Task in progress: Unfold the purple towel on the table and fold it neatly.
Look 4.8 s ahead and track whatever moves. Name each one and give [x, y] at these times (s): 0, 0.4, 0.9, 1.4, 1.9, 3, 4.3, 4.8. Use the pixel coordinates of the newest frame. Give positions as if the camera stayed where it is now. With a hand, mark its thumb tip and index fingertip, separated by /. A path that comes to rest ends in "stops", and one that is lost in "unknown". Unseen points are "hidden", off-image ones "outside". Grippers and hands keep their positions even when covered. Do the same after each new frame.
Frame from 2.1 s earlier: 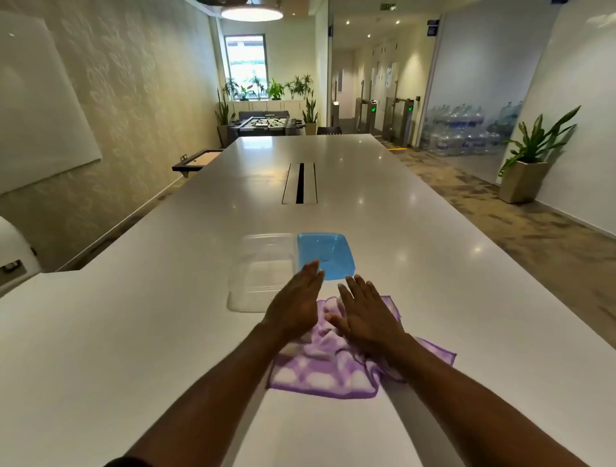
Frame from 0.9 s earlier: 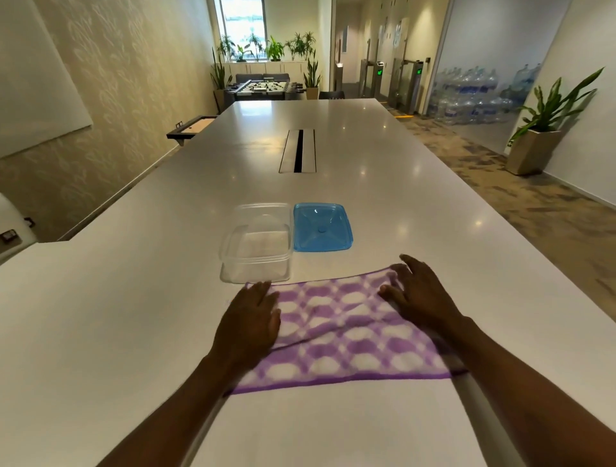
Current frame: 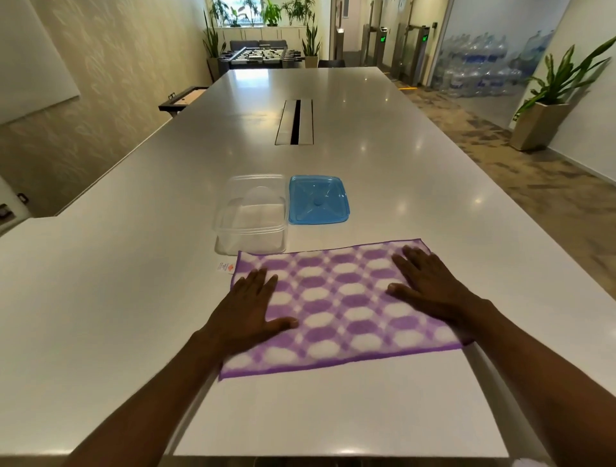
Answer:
purple and white towel: [339, 304] [337, 304] [335, 300] [330, 284] [335, 271] [327, 271] [290, 273] [287, 275]
left hand: [295, 319]/[276, 271] [291, 314]/[278, 270] [271, 378]/[272, 359] [262, 316]/[277, 287] [257, 263]/[259, 264] [286, 287]/[279, 267] [242, 265]/[243, 256] [276, 288]/[256, 270]
right hand: [391, 287]/[394, 254] [398, 276]/[403, 253] [438, 355]/[431, 339] [434, 287]/[427, 282] [404, 232]/[399, 233] [412, 265]/[431, 269] [233, 300]/[242, 265] [310, 272]/[332, 274]

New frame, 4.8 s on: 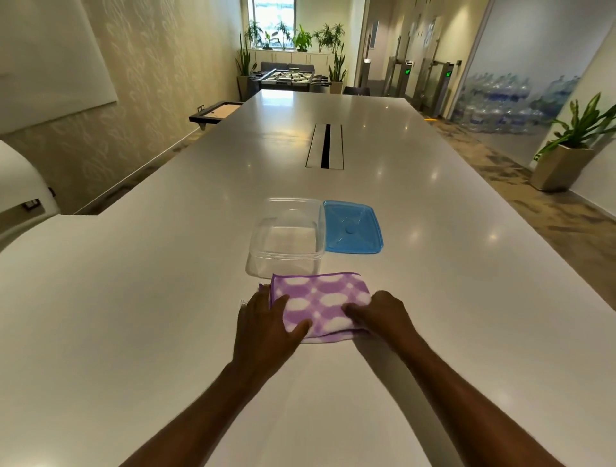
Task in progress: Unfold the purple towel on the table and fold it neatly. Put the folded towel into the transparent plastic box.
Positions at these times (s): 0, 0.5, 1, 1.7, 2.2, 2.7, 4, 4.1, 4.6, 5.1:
purple and white towel: [320, 306] [304, 301] [296, 295] [292, 311] [289, 300] [287, 206] [288, 230] [287, 231] [291, 237] [291, 237]
left hand: [309, 319]/[288, 297] [327, 328]/[293, 297] [280, 329]/[282, 297] [284, 310]/[263, 306] [285, 300]/[267, 287] [280, 203]/[260, 189] [286, 240]/[283, 238] [286, 236]/[282, 237] [302, 194]/[290, 187] [338, 219]/[336, 202]
right hand: [344, 305]/[365, 309] [309, 288]/[328, 271] [267, 291]/[274, 285] [300, 312]/[314, 315] [302, 303]/[310, 295] [298, 209]/[308, 210] [291, 228]/[292, 230] [283, 243]/[290, 234] [352, 206]/[351, 206] [376, 245]/[380, 247]

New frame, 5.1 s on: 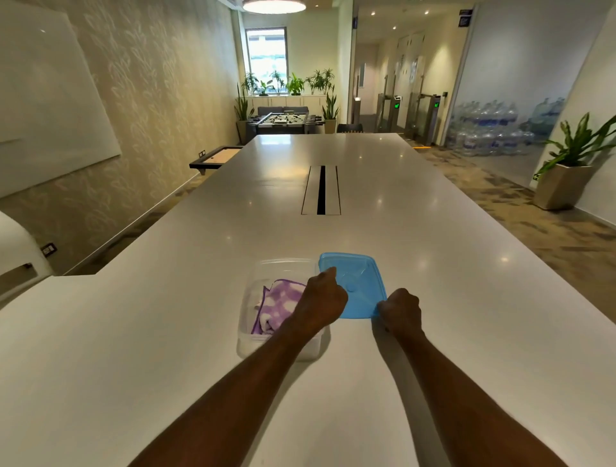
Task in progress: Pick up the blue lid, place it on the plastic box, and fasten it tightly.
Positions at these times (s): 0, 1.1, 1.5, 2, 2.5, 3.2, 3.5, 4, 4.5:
blue plastic lid: [352, 285] [370, 306] [355, 262] [298, 270] [283, 289] [287, 294] stops
left hand: [335, 287]/[333, 265] [391, 333]/[382, 315] [356, 282]/[349, 270] [254, 293]/[252, 282] [239, 312]/[242, 324] [245, 304]/[244, 286] [259, 300]/[248, 286] [259, 271]/[248, 280] [257, 278]/[253, 257]
right hand: [382, 307]/[387, 310] [406, 318]/[401, 321] [387, 280]/[390, 291] [318, 288]/[329, 278] [299, 300]/[317, 300] [318, 300]/[309, 307] [315, 296]/[322, 268] [312, 268]/[307, 284] [312, 268]/[307, 287]

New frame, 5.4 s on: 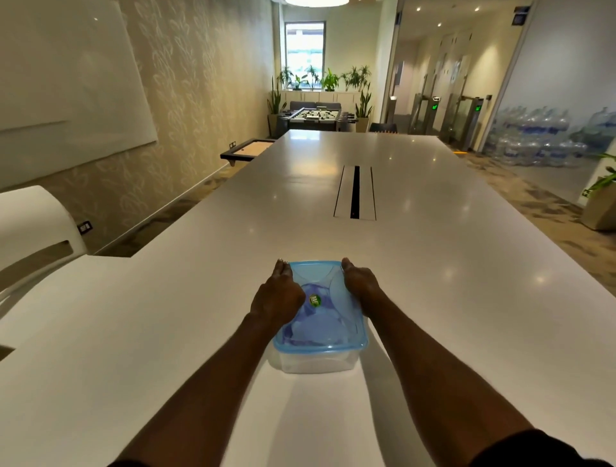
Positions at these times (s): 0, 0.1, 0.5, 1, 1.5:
left hand: [289, 288]/[284, 264] [290, 288]/[285, 265] [289, 285]/[286, 277] [319, 295]/[298, 273] [322, 299]/[307, 274]
right hand: [343, 259]/[341, 279] [348, 256]/[347, 278] [356, 296]/[353, 317] [359, 299]/[360, 307] [333, 304]/[335, 287]

